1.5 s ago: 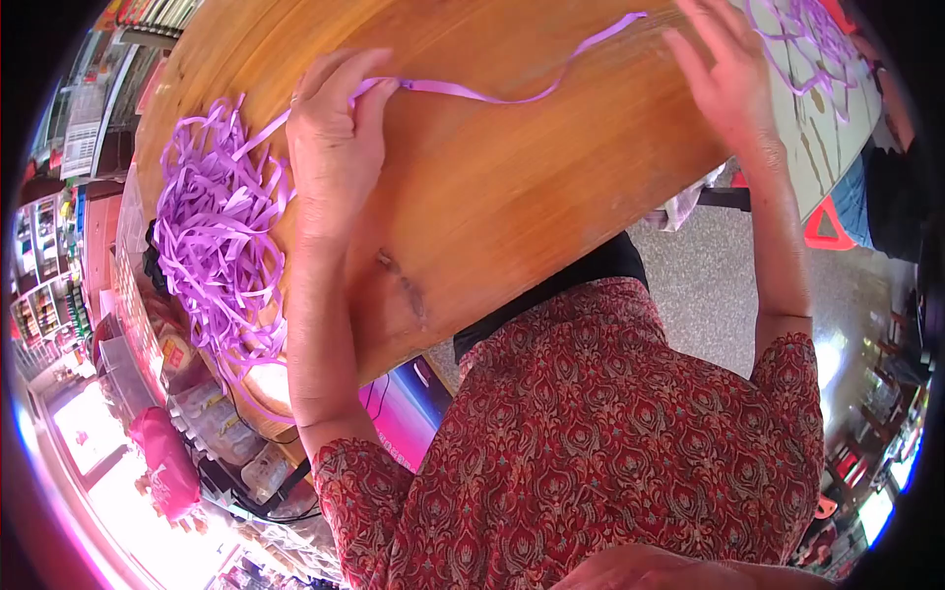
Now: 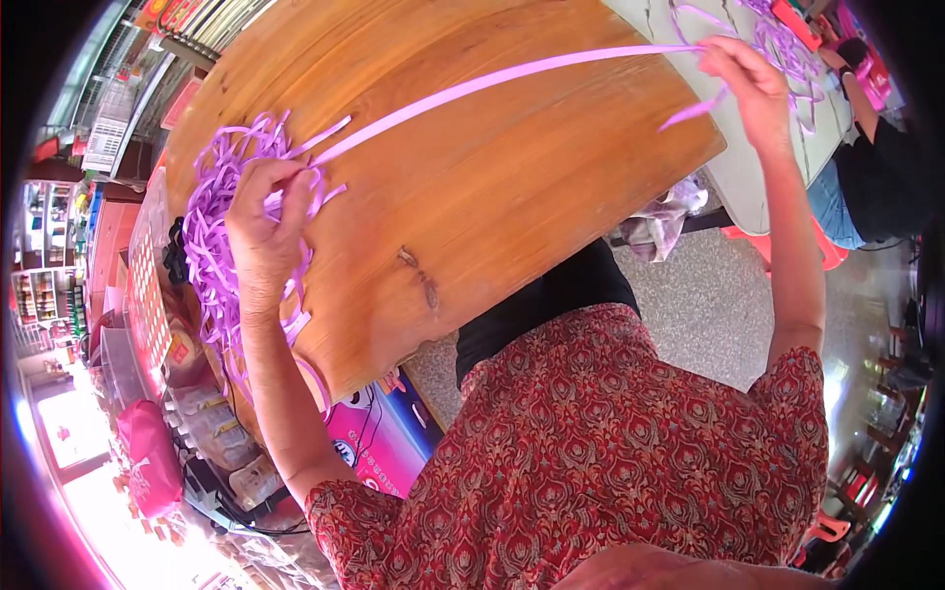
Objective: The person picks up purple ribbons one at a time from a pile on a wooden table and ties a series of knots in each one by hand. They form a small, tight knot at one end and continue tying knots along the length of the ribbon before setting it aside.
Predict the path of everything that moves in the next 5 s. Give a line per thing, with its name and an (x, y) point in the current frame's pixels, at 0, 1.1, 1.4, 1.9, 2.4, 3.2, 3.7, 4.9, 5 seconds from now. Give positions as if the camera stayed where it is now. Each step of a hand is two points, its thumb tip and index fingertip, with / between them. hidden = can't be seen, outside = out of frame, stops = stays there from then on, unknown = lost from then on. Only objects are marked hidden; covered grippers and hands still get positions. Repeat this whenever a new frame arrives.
purple ribbon: (495, 77) (493, 116) (520, 178) (489, 203) (490, 204) (491, 203) (495, 201) (492, 176) (496, 172)
left hand: (307, 174)/(301, 169) (248, 177)/(251, 157) (351, 157)/(342, 130) (419, 167)/(415, 134) (423, 164)/(416, 141) (432, 169)/(428, 158) (440, 173)/(439, 170) (481, 196)/(451, 176) (481, 198)/(456, 178)
right hand: (713, 56)/(701, 39) (798, 70)/(780, 40) (669, 56)/(654, 14) (485, 144)/(453, 97) (482, 151)/(460, 114) (472, 157)/(445, 137) (472, 163)/(446, 147) (478, 189)/(449, 167) (480, 182)/(452, 147)

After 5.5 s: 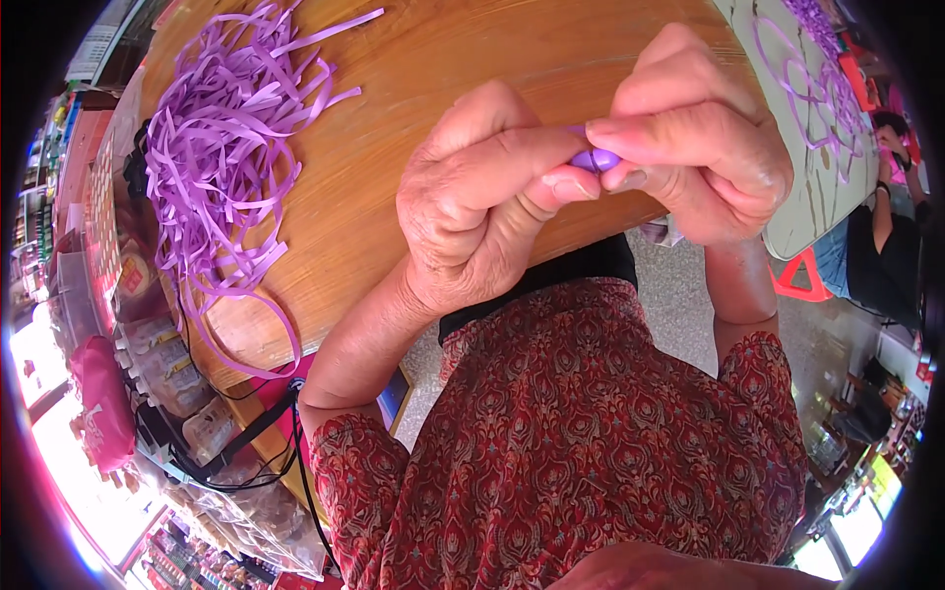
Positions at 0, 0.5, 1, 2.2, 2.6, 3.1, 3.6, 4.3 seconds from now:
purple ribbon: (595, 159) (609, 209) (584, 141) (786, 127) (811, 131) hidden hidden hidden
purple ribbon: hidden hidden hidden hidden hidden hidden (228, 30) (440, 1)
left hand: (601, 188)/(600, 146) (612, 247)/(616, 205) (594, 167)/(592, 141) (494, 107)/(497, 74) (521, 102)/(526, 90) (587, 159)/(584, 150) (597, 167)/(601, 154) (541, 82)/(528, 47)
right hand: (602, 180)/(599, 136) (612, 239)/(614, 194) (607, 172)/(577, 81) unknown

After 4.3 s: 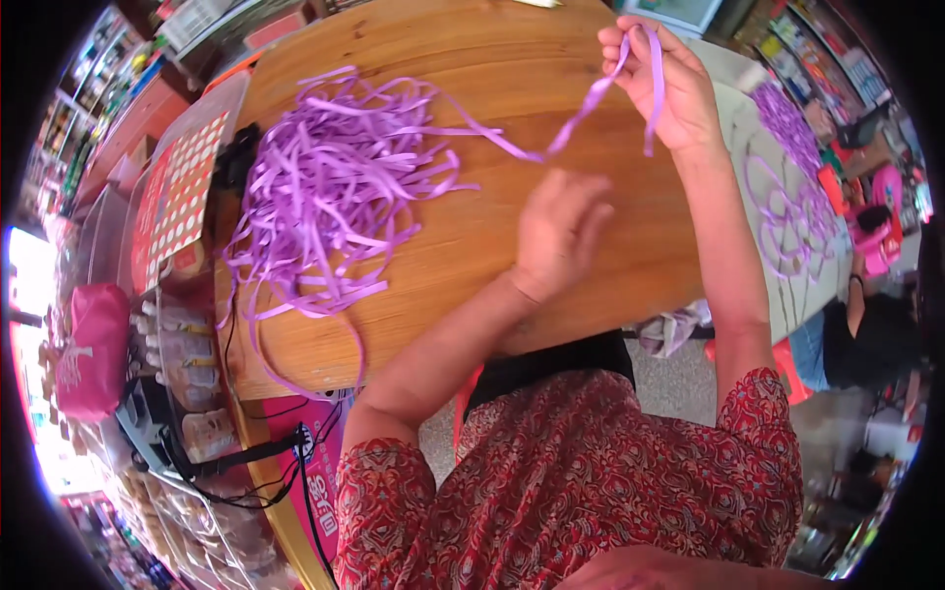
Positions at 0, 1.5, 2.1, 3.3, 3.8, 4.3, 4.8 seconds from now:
purple ribbon: (558, 145) (621, 151) (628, 155) (621, 202) (674, 206) (665, 199) (713, 214)
left hand: (603, 211)/(602, 187) (532, 147)/(531, 136) (535, 146)/(537, 130) (721, 227)/(718, 226) (704, 223)/(706, 212) (695, 217)/(694, 214) (697, 215)/(700, 203)
right hand: (634, 34)/(613, 23) (748, 174)/(731, 154) (756, 199)/(749, 186) (738, 224)/(745, 206) (755, 231)/(760, 205) (722, 238)/(727, 224) (741, 244)/(730, 221)

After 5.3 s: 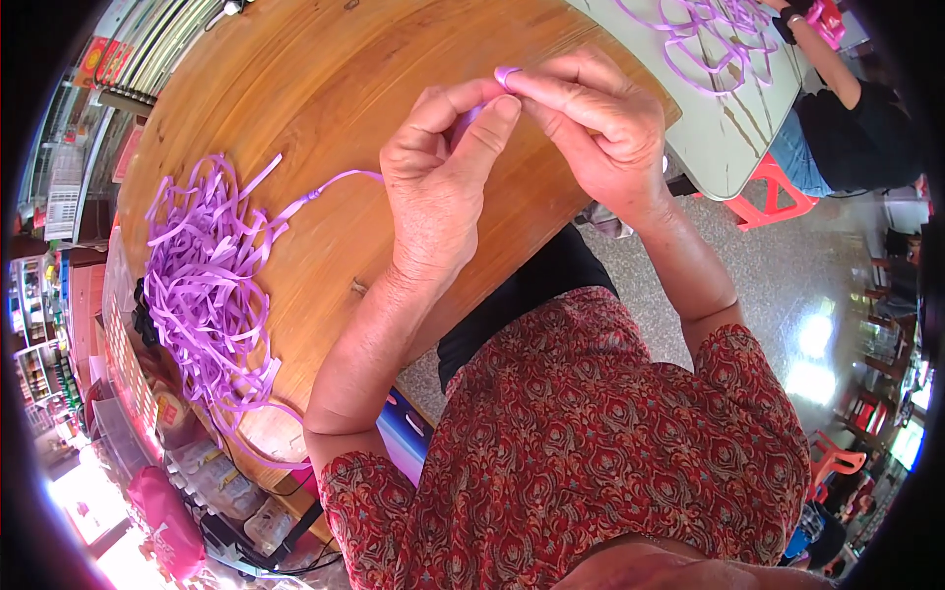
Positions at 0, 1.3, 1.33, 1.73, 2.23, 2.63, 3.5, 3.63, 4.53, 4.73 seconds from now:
purple ribbon: (464, 121) (462, 122) (461, 119) (452, 113) (457, 113) (460, 111) (463, 131) (461, 130) (381, 183) (443, 133)
left hand: (509, 111)/(504, 94) (504, 118)/(500, 113) (507, 113)/(502, 106) (496, 103)/(485, 95) (489, 119)/(484, 91) (492, 116)/(486, 91) (511, 128)/(503, 102) (507, 123)/(502, 99) (533, 127)/(532, 122) (510, 122)/(508, 110)
right hand: (534, 103)/(511, 79) (549, 111)/(526, 60) (544, 112)/(524, 59) (522, 105)/(513, 80) (522, 97)/(507, 96) (533, 105)/(521, 84) (551, 93)/(541, 78) (550, 93)/(536, 79) (583, 119)/(583, 97) (586, 118)/(574, 80)

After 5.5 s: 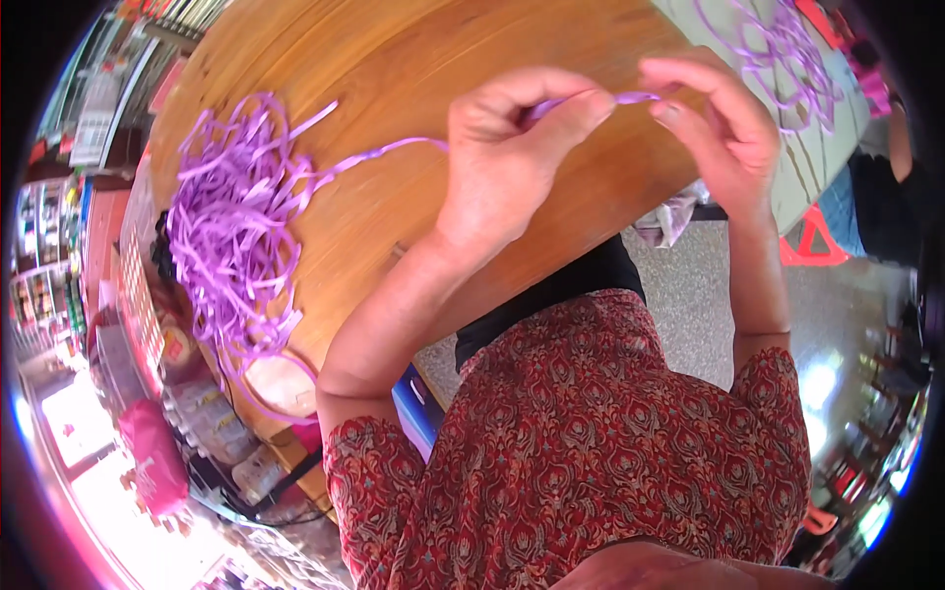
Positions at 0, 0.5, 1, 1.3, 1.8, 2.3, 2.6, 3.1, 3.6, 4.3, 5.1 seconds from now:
purple ribbon: (436, 143) (462, 98) (589, 106) (520, 103) (451, 153) (512, 107) (424, 99) (404, 130) (411, 131) stops
right hand: (654, 116)/(649, 58) (502, 187)/(485, 166) (683, 120)/(655, 103) (699, 92)/(674, 75) (682, 86)/(655, 54) (664, 130)/(644, 118) (607, 139)/(592, 124) (657, 108)/(646, 99) (632, 116)/(633, 87) (630, 121)/(638, 105) (643, 129)/(639, 104)

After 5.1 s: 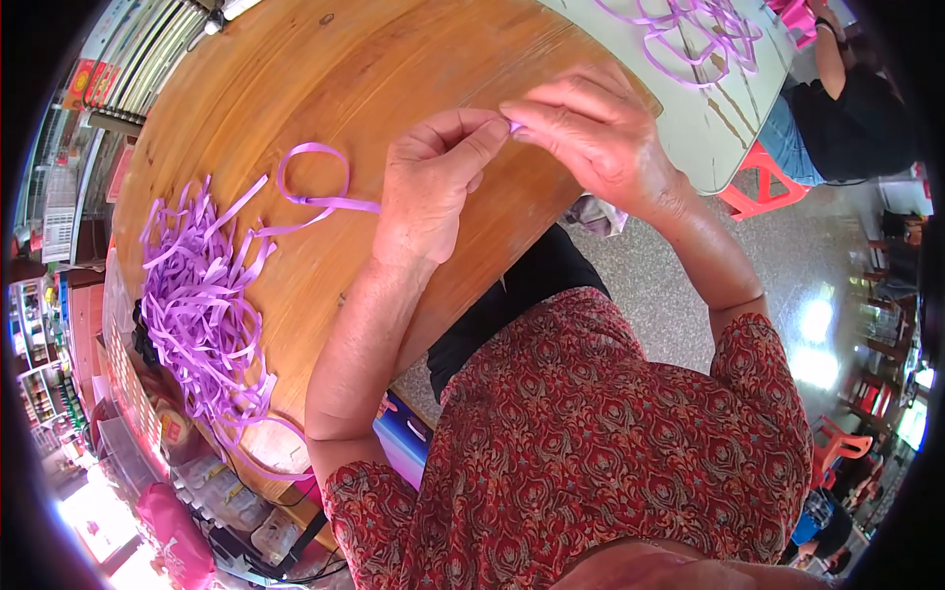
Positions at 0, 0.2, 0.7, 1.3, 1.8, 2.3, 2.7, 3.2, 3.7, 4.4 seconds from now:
purple ribbon: (322, 199) (315, 201) (330, 202) (339, 200) (352, 199) (346, 198) (345, 194) (345, 188) (352, 186) (359, 184)
left hand: (495, 124)/(502, 124) (503, 127)/(506, 127) (520, 124)/(522, 117) (504, 119)/(497, 102) (493, 116)/(506, 107) (492, 125)/(488, 121) (489, 117)/(486, 109) (487, 113)/(483, 102) (466, 121)/(472, 104) (476, 120)/(486, 106)
right hand: (533, 131)/(518, 110) (547, 125)/(538, 111) (570, 139)/(536, 123) (526, 112)/(503, 94) (517, 137)/(504, 104) (539, 128)/(514, 104) (526, 106)/(520, 70) (511, 99)/(495, 97) (526, 99)/(519, 80) (534, 116)/(534, 110)

